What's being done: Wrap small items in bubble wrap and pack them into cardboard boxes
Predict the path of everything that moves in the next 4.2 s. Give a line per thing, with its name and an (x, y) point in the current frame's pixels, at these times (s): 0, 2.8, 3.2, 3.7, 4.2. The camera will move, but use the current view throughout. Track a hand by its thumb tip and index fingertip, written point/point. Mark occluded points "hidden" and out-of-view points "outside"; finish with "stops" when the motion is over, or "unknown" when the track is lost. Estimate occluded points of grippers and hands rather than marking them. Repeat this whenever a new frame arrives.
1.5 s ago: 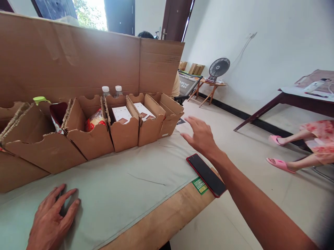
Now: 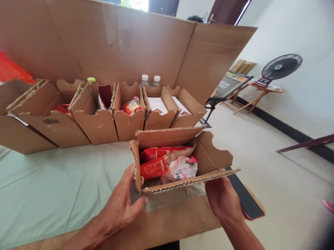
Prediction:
cardboard box with red and pink snack packets: (177, 163) (155, 136) stops
bubble wrap sheet: hidden outside (21, 203) (93, 200) (129, 196)
left hand: (145, 194)/(140, 163) (34, 201)/(39, 181) outside/(33, 186) (78, 219)/(89, 195) (94, 192)/(96, 169)
right hand: (218, 168)/(201, 156) outside (33, 214)/(39, 204) (96, 220)/(113, 177) (160, 187)/(161, 183)

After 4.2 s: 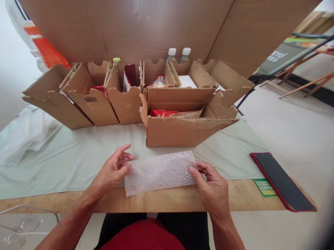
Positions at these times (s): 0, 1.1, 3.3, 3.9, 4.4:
cardboard box with red and pink snack packets: (185, 122) (147, 124) (146, 118) stops
bubble wrap sheet: (160, 172) (161, 174) (139, 205) (141, 177) (137, 174)
left hand: (130, 164)/(129, 147) (131, 147)/(125, 137) (140, 161)/(147, 149) (126, 190)/(129, 170) (129, 204)/(134, 186)
right hand: (191, 167)/(192, 164) (169, 143)/(171, 136) (154, 243)/(146, 230) (166, 219)/(163, 197) (153, 193)/(142, 190)

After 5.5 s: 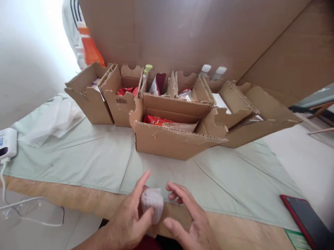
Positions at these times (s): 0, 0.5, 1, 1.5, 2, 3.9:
cardboard box with red and pink snack packets: (175, 131) (175, 131) (175, 137) (174, 138) (169, 127) outside
bubble wrap sheet: (152, 204) (168, 171) (195, 113) (150, 130) (147, 127) hidden
left hand: (150, 206)/(148, 171) (149, 139)/(157, 121) (143, 152)/(152, 150) (142, 156)/(151, 152) (140, 152)/(136, 134) (240, 228)/(259, 207)

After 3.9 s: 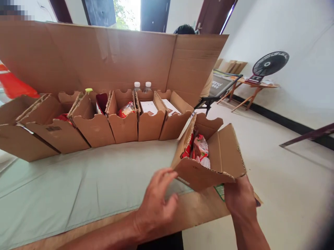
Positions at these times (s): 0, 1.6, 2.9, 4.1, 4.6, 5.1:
cardboard box with red and pink snack packets: (208, 156) (194, 113) stops
cardboard box with white chocolate-print carton: (173, 116) (173, 116) (183, 177) (120, 146) (126, 146) (111, 143)
left hand: (172, 198)/(180, 175) (150, 193)/(159, 183) (140, 171)/(142, 151) (94, 167)/(95, 162) (94, 168)/(93, 159) (84, 165)/(81, 152)
right hand: (232, 170)/(224, 159) (207, 127)/(207, 124) (222, 203)/(218, 188) unknown

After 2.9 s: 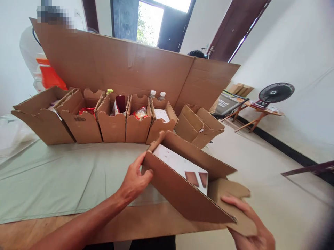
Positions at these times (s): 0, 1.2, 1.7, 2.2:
cardboard box with white chocolate-print carton: (190, 182) (135, 144) (139, 146) (131, 141)
left hand: (151, 170)/(154, 153) (107, 160)/(107, 156) (107, 161)/(106, 153) (100, 156)/(97, 144)

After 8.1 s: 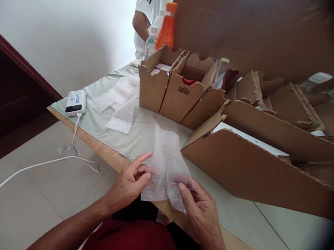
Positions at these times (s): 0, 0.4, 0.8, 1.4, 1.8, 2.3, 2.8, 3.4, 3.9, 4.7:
bubble wrap sheet: (166, 169) (160, 160) (159, 160) (160, 161) (159, 160) (159, 158) (151, 145) (151, 145) (129, 135) (133, 140)
bubble wrap sheet: (123, 116) (123, 116) (128, 111) (104, 57) (123, 89) stops
left hand: (153, 174)/(153, 153) (131, 147)/(132, 134) (135, 120)/(125, 104) (97, 75)/(99, 64) (119, 99)/(121, 88) (131, 150)/(134, 139) (122, 140)/(126, 127) (134, 157)/(141, 149) (110, 138)/(113, 125) (126, 170)/(131, 150)
right hand: (179, 182)/(172, 180) (177, 175)/(175, 171) (174, 174)/(174, 170) (174, 176)/(174, 171) (174, 176)/(174, 171) (174, 173)/(173, 169) (168, 163)/(171, 151) (163, 157)/(169, 146) (134, 141)/(133, 134) (143, 158)/(136, 159)

